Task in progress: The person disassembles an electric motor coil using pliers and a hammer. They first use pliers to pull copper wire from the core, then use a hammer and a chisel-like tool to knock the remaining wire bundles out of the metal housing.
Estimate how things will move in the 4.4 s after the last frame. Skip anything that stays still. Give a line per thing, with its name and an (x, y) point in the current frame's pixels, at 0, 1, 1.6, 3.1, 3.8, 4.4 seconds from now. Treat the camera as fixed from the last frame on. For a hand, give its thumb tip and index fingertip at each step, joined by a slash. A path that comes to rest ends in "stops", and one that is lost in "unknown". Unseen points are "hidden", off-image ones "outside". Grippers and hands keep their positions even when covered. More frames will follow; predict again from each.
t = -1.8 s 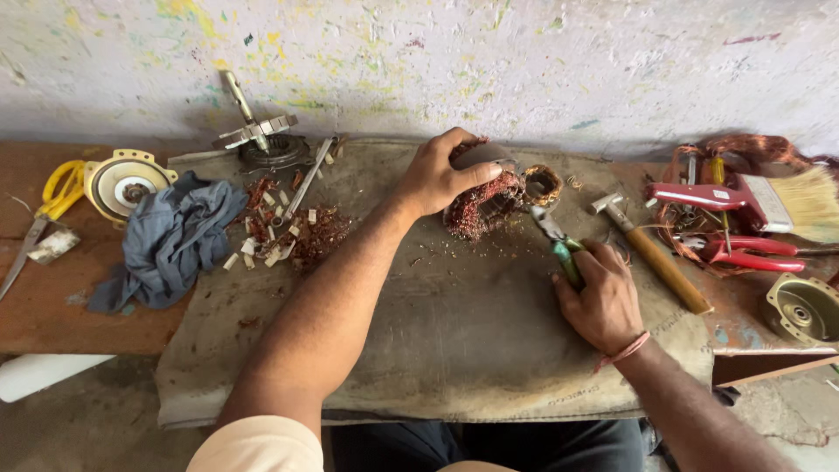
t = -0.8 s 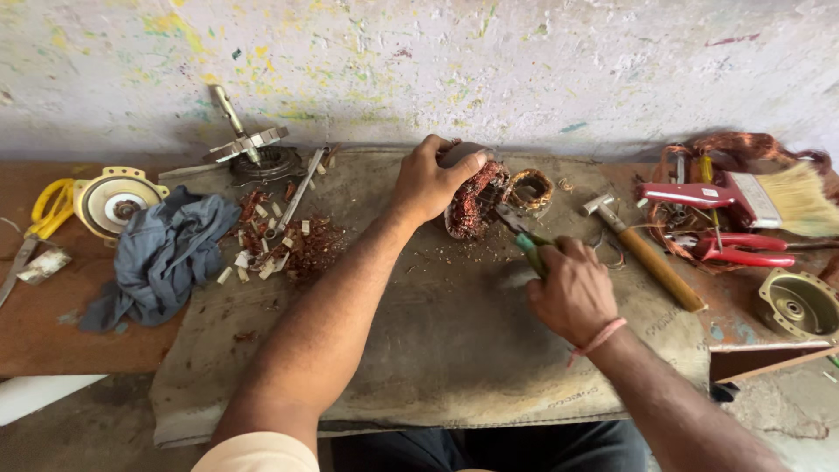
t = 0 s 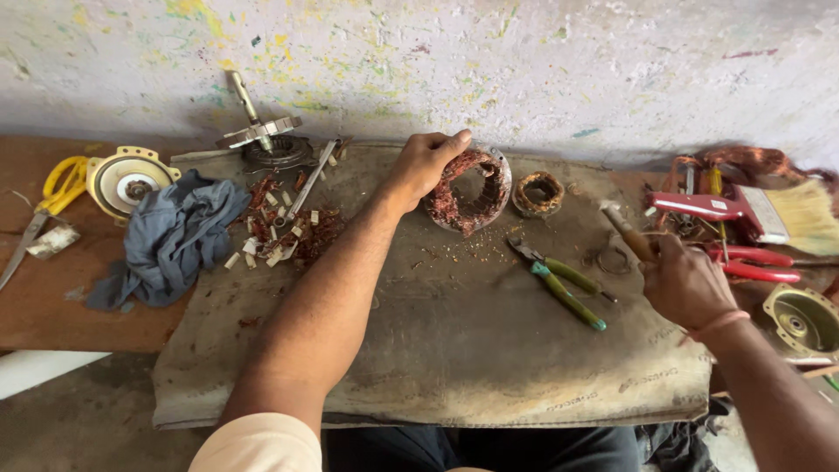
green-handled cutting pliers: (552, 275) (552, 275) (552, 275) (559, 257) (545, 247) (544, 248)
wooden-handled hammer: (644, 249) (552, 238) (549, 239) (648, 265) stops
left hand: (468, 138)/(466, 159) (471, 133)/(456, 164) (472, 137)/(453, 169) (466, 151)/(475, 158) (476, 153)/(475, 157) (486, 162)/(478, 164)
right hand: (647, 263)/(662, 250) (554, 245)/(565, 244) (548, 244)/(563, 253) (562, 282)/(584, 279) (556, 287)/(562, 265) (566, 286)/(568, 278)

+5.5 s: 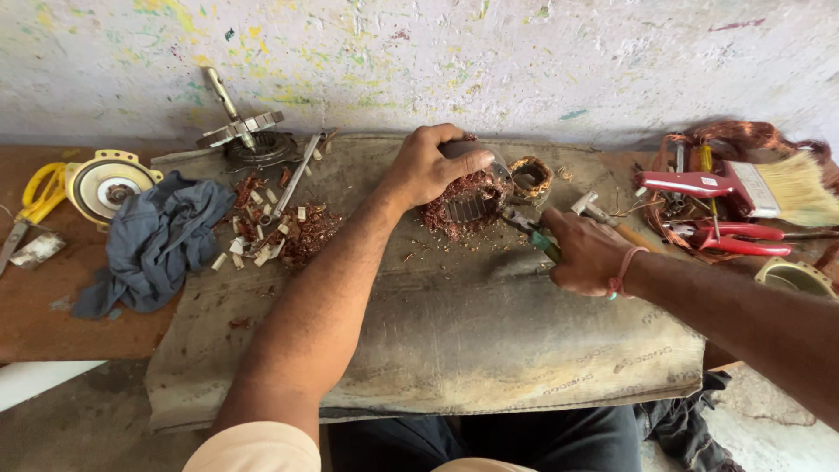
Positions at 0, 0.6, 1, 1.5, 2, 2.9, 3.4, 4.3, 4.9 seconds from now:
motor stator with copper windings: (468, 187) (473, 190) (474, 197) (479, 215) (513, 219) (466, 206) (467, 199) (448, 201) (467, 197)
green-handled cutting pliers: (540, 239) (543, 235) (564, 252) (584, 259) (599, 259) (585, 257) (576, 260) stops
left hand: (487, 164)/(473, 158) (494, 166)/(477, 154) (498, 182)/(473, 162) (511, 215)/(484, 187) (504, 255)/(546, 191) (455, 205)/(440, 181) (454, 188)/(444, 161) (450, 160)/(451, 150) (481, 143)/(472, 151)
right hand: (567, 268)/(549, 240) (562, 267)/(555, 222) (582, 275)/(582, 230) (579, 273)/(596, 241) (590, 270)/(616, 238) (578, 269)/(602, 238) (574, 274)/(598, 244) (569, 274)/(592, 269) (569, 272)/(586, 267)

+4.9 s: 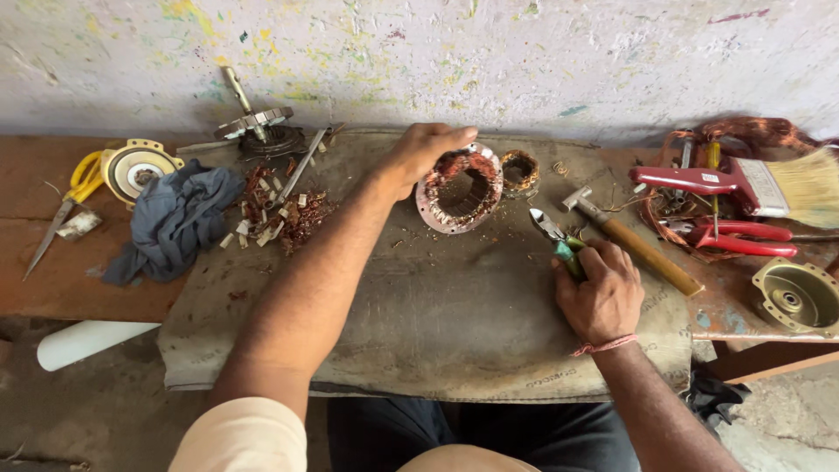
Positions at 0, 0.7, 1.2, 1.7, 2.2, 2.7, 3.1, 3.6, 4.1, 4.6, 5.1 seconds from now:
green-handled cutting pliers: (565, 250) (562, 254) (531, 246) (515, 247) (504, 246) (511, 258) (523, 255) (519, 246) (525, 239) (525, 228) (521, 227)
left hand: (470, 136)/(467, 145) (480, 158)/(486, 158) (478, 153)/(488, 157) (484, 162)/(493, 158) (484, 165)/(494, 165) (483, 157)/(489, 157) (478, 155)/(485, 158) (471, 149)/(477, 154) stops
right hand: (557, 263)/(575, 258) (554, 266)/(568, 256) (563, 272)/(547, 248) (547, 272)/(538, 240) (536, 273)/(542, 245) (535, 283)/(539, 269) (555, 288)/(544, 288) (540, 266)/(535, 261) (568, 261)/(539, 246) (556, 244)/(541, 211) (554, 238)/(538, 213)

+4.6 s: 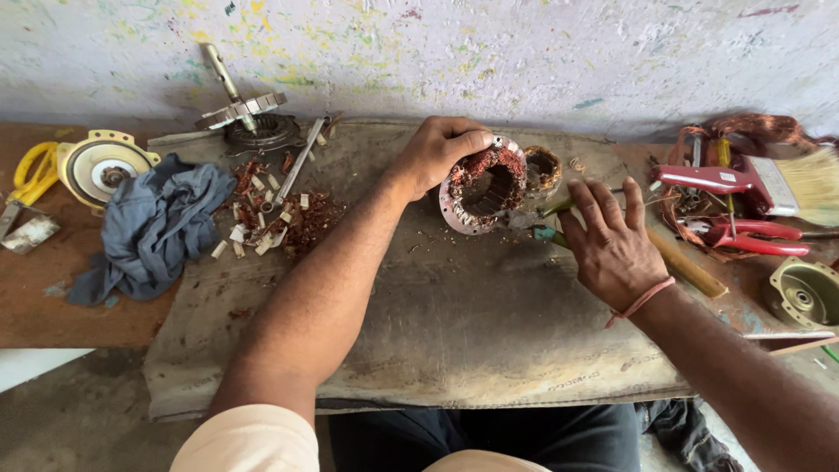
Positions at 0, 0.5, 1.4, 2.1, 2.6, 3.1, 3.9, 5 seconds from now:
motor stator with copper windings: (482, 185) (482, 185) (487, 188) (505, 189) (503, 192) (501, 192) (500, 189) (509, 190)
green-handled cutting pliers: (545, 224) (539, 223) (534, 229) (526, 249) (531, 236) (534, 240) (528, 232) (532, 248)
left hand: (486, 141)/(491, 142) (488, 142)/(491, 144) (497, 146)/(498, 147) (526, 172)/(514, 151) (524, 180)/(515, 164) (517, 170)/(505, 147) (515, 167)/(504, 144) (529, 181)/(520, 153)
right hand: (579, 242)/(562, 207) (576, 235)/(558, 208) (568, 237)/(561, 243) (557, 282)/(548, 259) (552, 271)/(538, 267) (570, 275)/(555, 255) (551, 267)/(536, 261) (565, 278)/(565, 263)

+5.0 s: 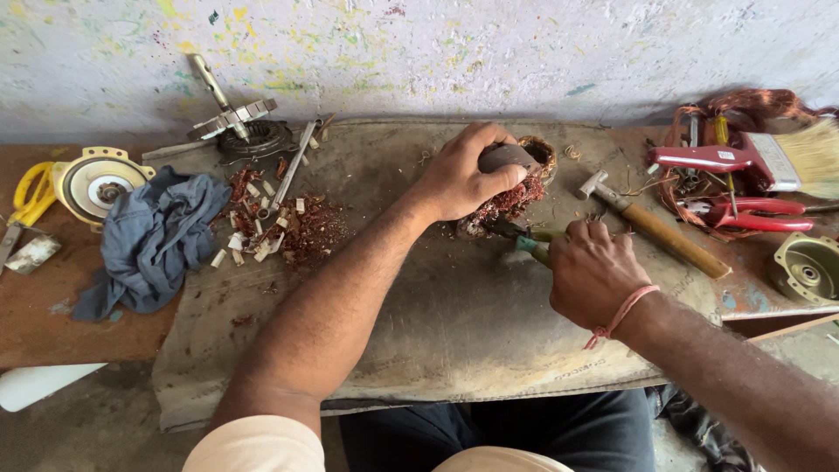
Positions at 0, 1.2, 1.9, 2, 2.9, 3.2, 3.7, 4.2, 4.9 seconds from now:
motor stator with copper windings: (502, 185) (491, 187) (487, 184) (486, 182) (484, 178) (484, 178) (484, 180) (490, 180) (497, 181)
green-handled cutting pliers: (530, 241) (600, 244) (538, 247) (536, 247) (542, 226) (542, 229) (539, 239) (526, 238) (526, 217)
left hand: (521, 175)/(511, 146) (507, 164)/(503, 148) (493, 145)/(490, 140) (491, 142)/(487, 138) (484, 136)/(478, 135) (484, 134)/(476, 133) (484, 136)/(477, 135) (495, 146)/(484, 139) (510, 155)/(496, 141)
right hand: (564, 271)/(565, 255) (636, 282)/(626, 257) (572, 287)/(574, 250) (567, 286)/(574, 252) (567, 236)/(566, 220) (565, 238)/(564, 229) (570, 260)/(562, 259) (557, 271)/(553, 249) (565, 230)/(562, 239)

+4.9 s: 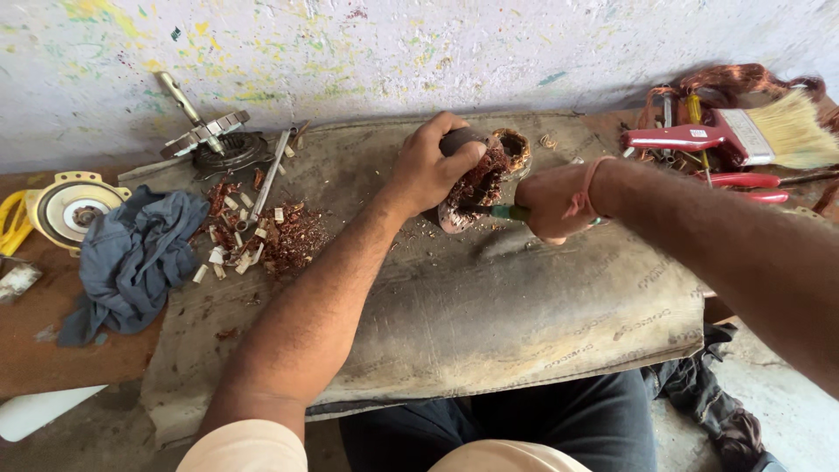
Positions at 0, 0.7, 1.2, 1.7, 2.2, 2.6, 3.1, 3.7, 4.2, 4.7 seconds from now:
motor stator with copper windings: (472, 177) (468, 180) (462, 178) (461, 175) (461, 175) (455, 179) (459, 178) (476, 183) stops
green-handled cutting pliers: (505, 211) (535, 227) (522, 232) (518, 235) (519, 225) (524, 224) (508, 226) (505, 228) (512, 215) (603, 196)
left hand: (482, 151)/(468, 138) (472, 145)/(464, 139) (465, 141)/(460, 135) (459, 134)/(457, 132) (460, 138)/(460, 130) (450, 138)/(445, 134) (461, 145)/(450, 137) (487, 169)/(488, 132) (486, 172)/(491, 137) (474, 159)/(478, 132)
right hand: (543, 221)/(542, 230) (560, 245)/(556, 222) (551, 257)/(548, 234) (546, 265)/(541, 250) (549, 249)/(538, 250) (565, 242)/(547, 233) (541, 253)/(535, 238) (553, 251)/(535, 238) (535, 247)/(526, 248) (638, 221)/(625, 216)

